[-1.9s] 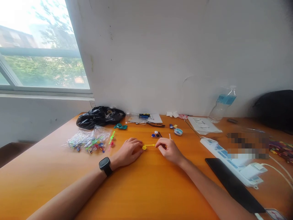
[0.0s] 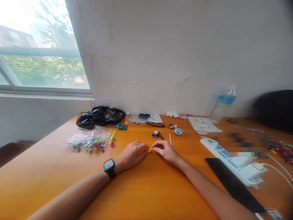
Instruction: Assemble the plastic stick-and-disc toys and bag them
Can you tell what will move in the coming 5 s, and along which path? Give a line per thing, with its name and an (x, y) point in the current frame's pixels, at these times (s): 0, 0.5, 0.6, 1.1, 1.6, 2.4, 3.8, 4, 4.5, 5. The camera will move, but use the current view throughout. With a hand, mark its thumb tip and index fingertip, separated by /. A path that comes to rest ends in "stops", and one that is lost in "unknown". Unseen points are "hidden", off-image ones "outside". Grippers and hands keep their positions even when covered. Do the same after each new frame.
left hand: (147, 152)/(149, 150) (146, 154)/(149, 152) (146, 154)/(149, 152) (148, 155)/(150, 150) (139, 139)/(140, 135) (139, 141)/(141, 139) (145, 149)/(149, 142) (148, 151)/(152, 143) (150, 157)/(155, 145) (150, 162)/(156, 147)
right hand: (152, 148)/(152, 149) (152, 148)/(153, 149) (151, 148)/(153, 149) (151, 147)/(152, 147) (166, 131)/(163, 140) (163, 142)/(159, 139) (168, 134)/(165, 134) stops

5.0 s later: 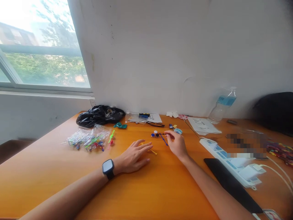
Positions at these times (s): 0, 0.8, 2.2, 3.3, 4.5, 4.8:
yellow plastic arrow stick: (150, 150) hidden (121, 139) stops
black plastic arrow stick: (163, 134) (162, 136) (148, 145) (148, 148) stops
black plastic disc: (157, 135) (156, 138) (147, 149) stops
left hand: (149, 161)/(155, 147) (126, 142)/(127, 143) (145, 146)/(146, 148) (144, 151)/(148, 152) (143, 146)/(146, 138) (143, 146)/(145, 139)
right hand: (167, 134)/(164, 133) (167, 135)/(163, 135) (149, 146)/(148, 146) (151, 149)/(150, 149) (163, 136)/(164, 137) (165, 140)/(161, 139)

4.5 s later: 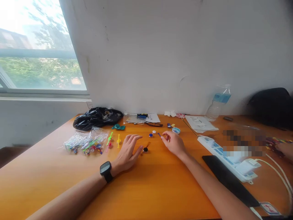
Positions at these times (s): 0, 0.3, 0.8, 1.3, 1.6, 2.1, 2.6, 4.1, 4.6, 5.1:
black plastic arrow stick: (146, 149) (146, 149) (146, 149) (146, 149) (146, 149) (146, 149) (146, 149) (124, 145) (121, 143) (121, 143)
blue plastic arrow stick: (160, 135) (160, 136) (161, 138) (159, 133) (157, 136) (155, 138) (159, 139) (152, 148) (148, 147) (145, 148)
blue plastic disc: (151, 135) (151, 135) (151, 135) (151, 135) (151, 135) (151, 135) (155, 138) (146, 149) (143, 149) (144, 150)
left hand: (141, 146)/(144, 139) (141, 146)/(143, 139) (140, 144)/(142, 138) (141, 146)/(143, 139) (141, 146)/(144, 141) (141, 147)/(144, 142) (141, 146)/(144, 142) (141, 153)/(144, 143) (142, 152)/(145, 142) (142, 152)/(146, 150)
right hand: (161, 136)/(162, 137) (163, 140)/(159, 139) (164, 140)/(163, 143) (163, 137)/(160, 137) (159, 139)/(154, 138) (158, 140)/(152, 139) (164, 138)/(160, 141) (157, 148)/(153, 153) (150, 148)/(148, 145) (147, 149)/(144, 151)

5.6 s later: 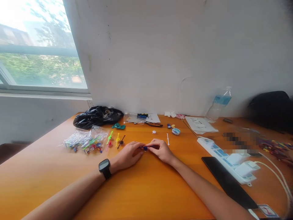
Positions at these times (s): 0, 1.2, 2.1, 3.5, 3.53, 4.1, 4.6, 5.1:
blue plastic arrow stick: (146, 146) (148, 148) (132, 138) (119, 138) stops
blue plastic disc: (145, 149) (147, 149) hidden (119, 137) stops
white plastic arrow stick: (168, 139) (168, 139) (165, 137) (158, 135) (158, 135) (148, 147) (149, 147) (149, 140)
white plastic disc: (154, 132) (154, 132) (154, 132) (155, 132) (153, 133) (142, 147) (144, 148) (148, 148)
left hand: (142, 152)/(147, 148) (144, 153)/(146, 154) (138, 148)/(137, 144) (138, 147)/(137, 142) (138, 147)/(137, 142) (141, 147)/(140, 150) (143, 151)/(144, 151) (143, 150)/(148, 143)
right hand: (147, 147)/(145, 147) (148, 148)/(146, 149) (166, 140)/(164, 142) (159, 143)/(156, 138) (159, 143)/(156, 139) (153, 147)/(151, 149) (152, 147)/(150, 149) (153, 144)/(152, 145)

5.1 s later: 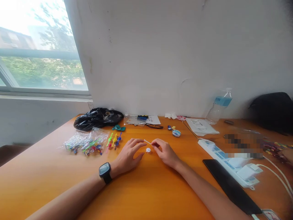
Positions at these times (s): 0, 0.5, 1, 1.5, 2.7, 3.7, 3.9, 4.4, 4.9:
white plastic arrow stick: (149, 142) (146, 147) (148, 147) stops
left hand: (143, 152)/(148, 145) (142, 148)/(144, 149) (141, 149)/(148, 147) (144, 155)/(151, 145) (143, 156)/(150, 147) (144, 156)/(153, 150) (144, 156)/(153, 150) (143, 157)/(149, 151) (145, 155)/(147, 155)
right hand: (153, 146)/(152, 147) (149, 148)/(149, 148) (151, 147)/(151, 149) (152, 147)/(149, 150) (152, 147)/(150, 150) (153, 149)/(152, 153) (153, 149)/(152, 153) (150, 148)/(148, 151) (150, 148)/(147, 150)

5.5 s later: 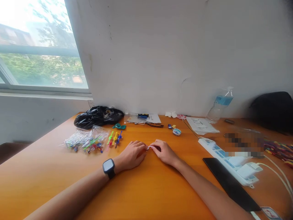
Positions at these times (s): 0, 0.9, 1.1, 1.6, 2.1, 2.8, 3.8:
blue plastic arrow stick: (119, 137) (119, 137) (119, 137) (119, 137) (132, 144) (153, 155) (147, 158)
white plastic arrow stick: (148, 147) (148, 147) (148, 147) (145, 148) (123, 130) (157, 154) (155, 157)
white plastic disc: (148, 149) (146, 147) (146, 147) hidden hidden (155, 156) (155, 158)
green stick-and-disc toy: (110, 137) (110, 137) (110, 137) (110, 137) (125, 141) (146, 148) (144, 149)
left hand: (145, 153)/(148, 152) (144, 149)/(147, 139) (145, 152)/(149, 143) (145, 153)/(147, 150) (127, 140)/(124, 137) (148, 168)/(158, 158) (135, 127)/(133, 129)
right hand: (151, 146)/(148, 148) (159, 135)/(157, 144) (155, 141)/(158, 148) (155, 144)/(158, 150) (157, 142)/(165, 147) (160, 141)/(161, 145) (166, 139)/(167, 147)

